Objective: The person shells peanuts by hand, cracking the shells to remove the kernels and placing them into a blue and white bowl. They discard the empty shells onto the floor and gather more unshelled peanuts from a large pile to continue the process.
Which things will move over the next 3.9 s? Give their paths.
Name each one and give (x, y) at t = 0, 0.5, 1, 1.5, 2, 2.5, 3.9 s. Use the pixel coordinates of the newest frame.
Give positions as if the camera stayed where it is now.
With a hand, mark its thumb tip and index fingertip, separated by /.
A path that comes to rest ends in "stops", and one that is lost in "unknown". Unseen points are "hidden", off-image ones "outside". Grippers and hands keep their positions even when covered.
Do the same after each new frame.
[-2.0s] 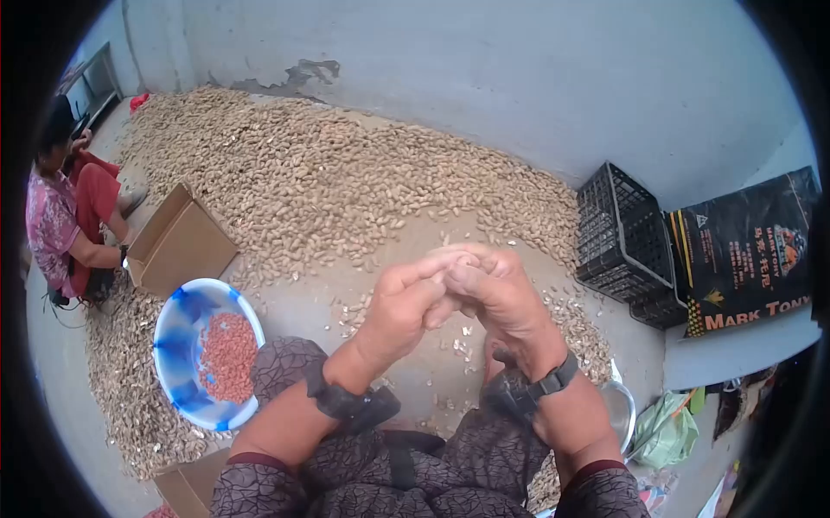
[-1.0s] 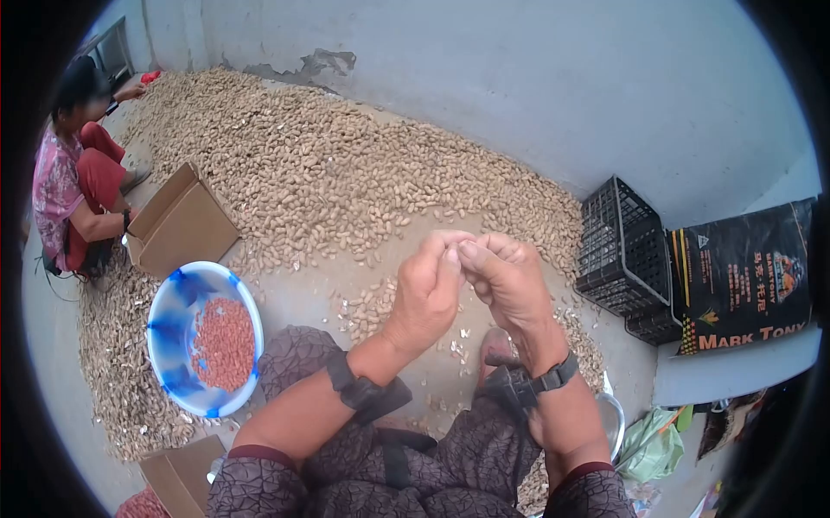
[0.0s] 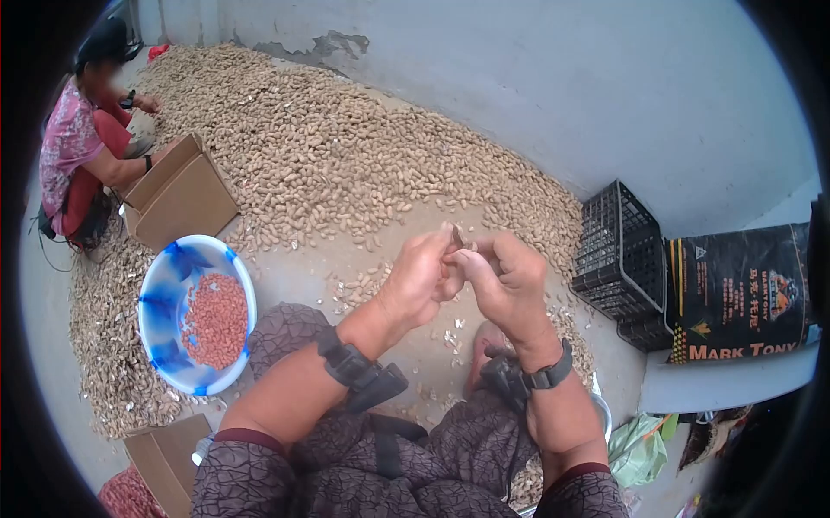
peanut pod: (455, 242) (479, 293) hidden hidden hidden hidden hidden
left hand: (448, 228)/(455, 251) (451, 244)/(464, 251) (503, 295)/(511, 288) (477, 252)/(479, 262) (481, 262)/(490, 268) (482, 259)/(490, 273) (483, 267)/(491, 290)
right hand: (465, 255)/(471, 254) (487, 284)/(489, 292) (520, 228)/(479, 263) (488, 259)/(488, 267) (494, 260)/(490, 263) (499, 263)/(494, 257) (481, 272)/(493, 275)

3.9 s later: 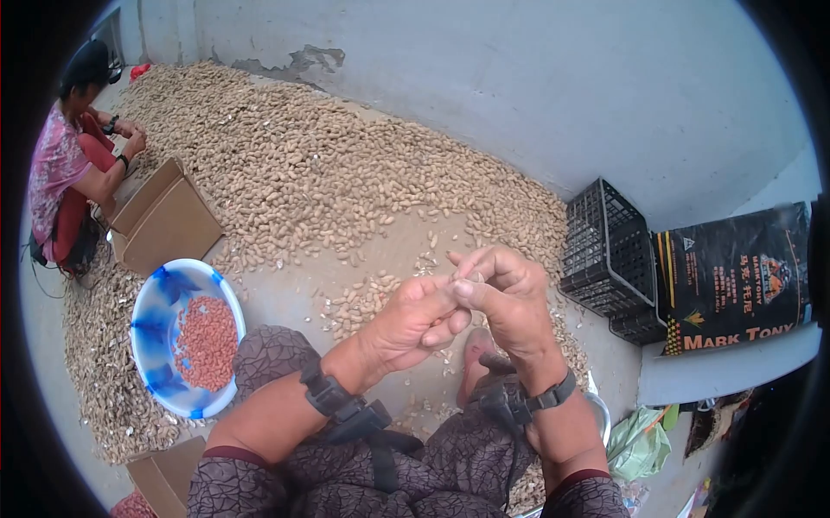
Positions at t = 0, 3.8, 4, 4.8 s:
left hand: (461, 281)/(470, 303) (403, 278)/(413, 288) (414, 282)/(424, 292) (451, 310)/(460, 286)
right hand: (459, 285)/(472, 287) (490, 387)/(488, 385) (513, 370)/(511, 368) (469, 301)/(465, 299)

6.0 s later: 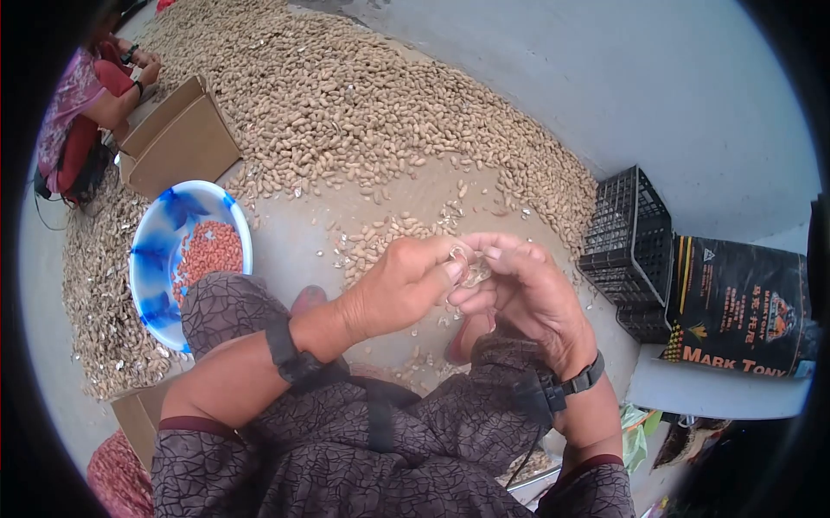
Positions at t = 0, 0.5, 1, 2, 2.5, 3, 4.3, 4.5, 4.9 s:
peanut pod: (467, 265) (459, 244) (452, 248) hidden hidden hidden hidden hidden hidden
handful of red peanut kernels: hidden hidden (432, 277) (386, 249) (340, 188) (333, 175) (388, 165) (357, 186) (371, 182)
left hand: (457, 271)/(483, 249) (455, 240)/(482, 241) (442, 249)/(471, 240) (405, 228)/(425, 243) (358, 150)/(385, 159) (342, 127)/(362, 141) (346, 130)/(356, 143) (380, 130)/(389, 145) (392, 139)/(397, 154)
right hand: (494, 255)/(459, 249) (497, 245)/(469, 253) (469, 257)/(463, 259) (456, 325)/(464, 325) (431, 271)/(439, 261) (356, 331)/(350, 323) (374, 315)/(378, 311) (377, 320)/(376, 315) (422, 319)/(431, 312)

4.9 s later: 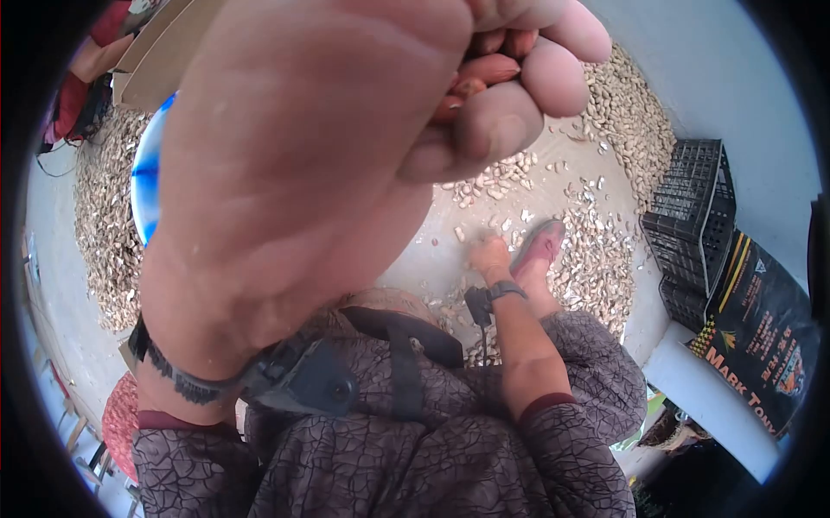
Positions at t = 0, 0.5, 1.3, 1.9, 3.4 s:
handful of red peanut kernels: (482, 71) (464, 28) (284, 47) (262, 65) (354, 73)
left hand: (539, 4)/(548, 34) outside/(525, 5) outside outside outside
right hand: (471, 244)/(482, 237) (495, 263)/(495, 254) (463, 228)/(465, 223) (451, 220)/(451, 218) (468, 267)/(467, 262)

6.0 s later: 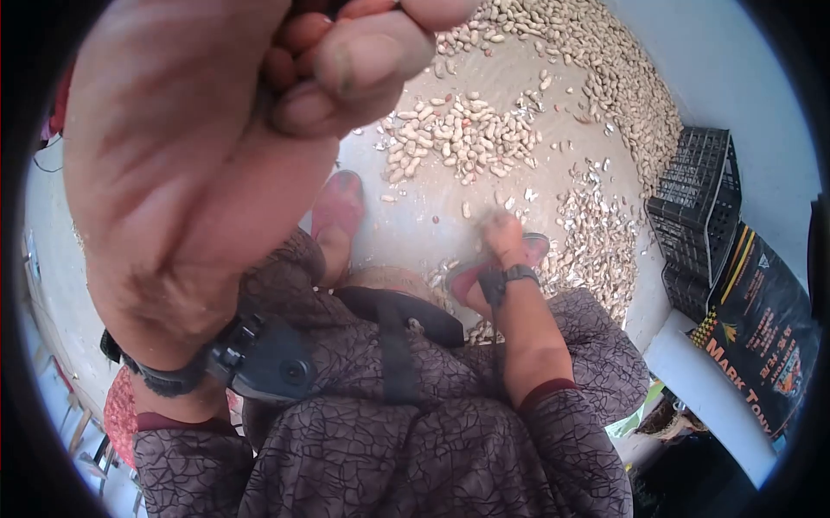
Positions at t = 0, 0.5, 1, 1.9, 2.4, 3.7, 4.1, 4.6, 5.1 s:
peanut pod: hidden hidden hidden hidden hidden (649, 178) (653, 189) (656, 196) (638, 199)
right hand: (485, 225)/(486, 221) (495, 231)/(494, 227) (461, 208)/(466, 206) (574, 178)/(579, 192) (588, 204)/(584, 207) (651, 186)/(650, 193) (664, 201)/(663, 192) (671, 206)/(666, 196) (656, 199)/(647, 203)

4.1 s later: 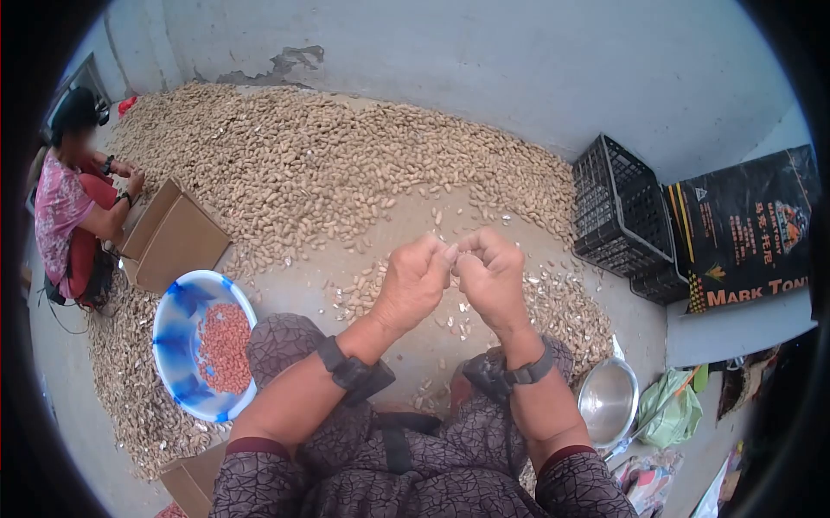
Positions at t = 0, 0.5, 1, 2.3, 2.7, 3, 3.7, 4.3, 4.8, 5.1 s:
peanut pod: (453, 254) (459, 256) (456, 265) (461, 271) (454, 276) hidden hidden hidden hidden hidden
peanut pod: hidden hidden hidden hidden hidden hidden (488, 250) (469, 262) (451, 259) (455, 262)
left hand: (451, 247)/(447, 264) (450, 247)/(454, 264) (454, 267)/(456, 266) (463, 277)/(467, 276) (445, 275)/(460, 273) (428, 270)/(438, 275) (203, 312)/(204, 318) (456, 269)/(463, 251) (446, 262)/(451, 261) (451, 264)/(452, 268)
right hand: (463, 255)/(459, 251) (472, 253)/(464, 251) (467, 257)/(464, 263) (469, 272)/(462, 269) (467, 276)/(458, 271) (489, 263)/(483, 259) (495, 240)/(491, 248) (486, 242)/(476, 253) (457, 254)/(456, 257) (460, 264)/(457, 265)

